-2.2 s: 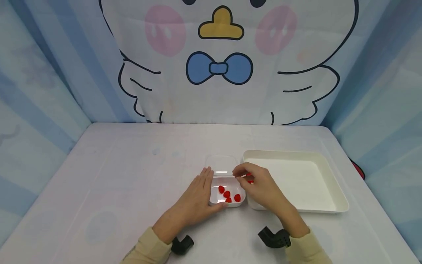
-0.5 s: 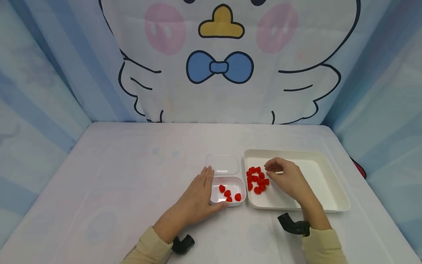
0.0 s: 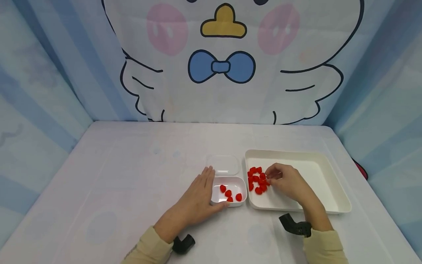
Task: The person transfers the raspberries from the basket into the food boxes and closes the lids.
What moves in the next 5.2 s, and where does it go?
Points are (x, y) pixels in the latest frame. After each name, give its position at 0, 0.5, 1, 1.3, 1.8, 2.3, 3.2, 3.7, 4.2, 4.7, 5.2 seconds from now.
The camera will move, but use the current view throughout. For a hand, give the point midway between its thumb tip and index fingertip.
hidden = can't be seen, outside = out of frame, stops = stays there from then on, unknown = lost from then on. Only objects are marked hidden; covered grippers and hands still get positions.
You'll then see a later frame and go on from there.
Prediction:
red raspberry: (268, 182) (269, 182) (268, 181) (268, 175) (267, 169) (261, 168) (239, 176) (227, 184) (225, 189) (221, 200) (221, 200)
right hand: (267, 177) (268, 179) (269, 178) (270, 173) (268, 167) (262, 166) (240, 175) (228, 183) (224, 189) (226, 187) (245, 172)

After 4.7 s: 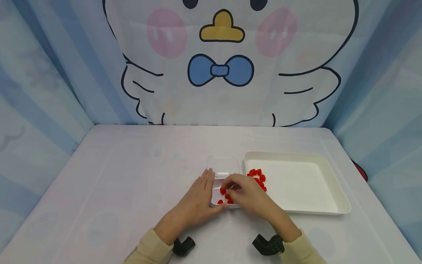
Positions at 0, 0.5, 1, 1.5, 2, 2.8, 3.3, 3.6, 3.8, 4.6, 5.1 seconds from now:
red raspberry: hidden hidden hidden hidden hidden (262, 175) (264, 174) (266, 172) (264, 170) (258, 168) (251, 170)
right hand: (225, 189) (244, 174) (255, 168) (258, 169) (261, 171) (262, 174) (263, 174) (264, 172) (262, 169) (256, 168) (250, 170)

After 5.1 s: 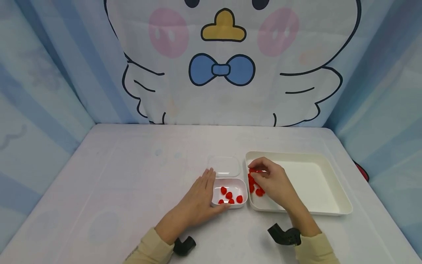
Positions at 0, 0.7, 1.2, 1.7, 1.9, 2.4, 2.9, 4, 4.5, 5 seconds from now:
red raspberry: (252, 170) (234, 181) (229, 187) (226, 191) stops
right hand: (251, 170) (233, 181) (228, 186) (233, 180) (238, 176) (250, 169) (258, 166) (259, 170) stops

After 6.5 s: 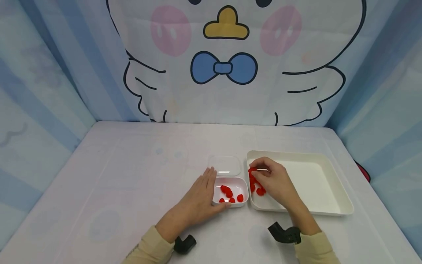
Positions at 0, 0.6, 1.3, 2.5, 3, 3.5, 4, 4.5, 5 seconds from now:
red raspberry: (252, 170) (242, 175) (233, 183) (235, 191) stops
right hand: (252, 168) (244, 174) (233, 182) (254, 169) (262, 168) (263, 174) (261, 179) stops

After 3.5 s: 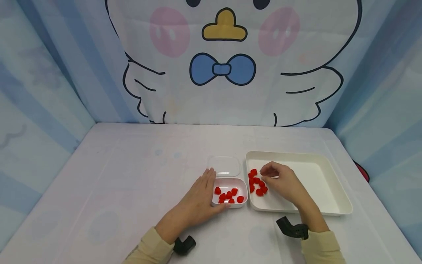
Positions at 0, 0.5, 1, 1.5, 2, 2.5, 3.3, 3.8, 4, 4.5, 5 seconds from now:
red raspberry: (262, 184) (261, 184) (262, 181) (264, 179) (264, 176) (261, 172) (252, 173) (244, 177) (240, 178) (231, 183) (226, 187)
right hand: (262, 174) (260, 179) (262, 178) (262, 179) (263, 173) (262, 169) (253, 170) (245, 174) (242, 175) (233, 181) (228, 185)

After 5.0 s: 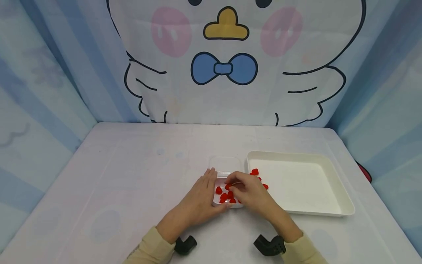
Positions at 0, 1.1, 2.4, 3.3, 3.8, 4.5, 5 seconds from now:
right hand: (229, 185) (243, 175) (263, 168) (264, 178) (264, 180) stops

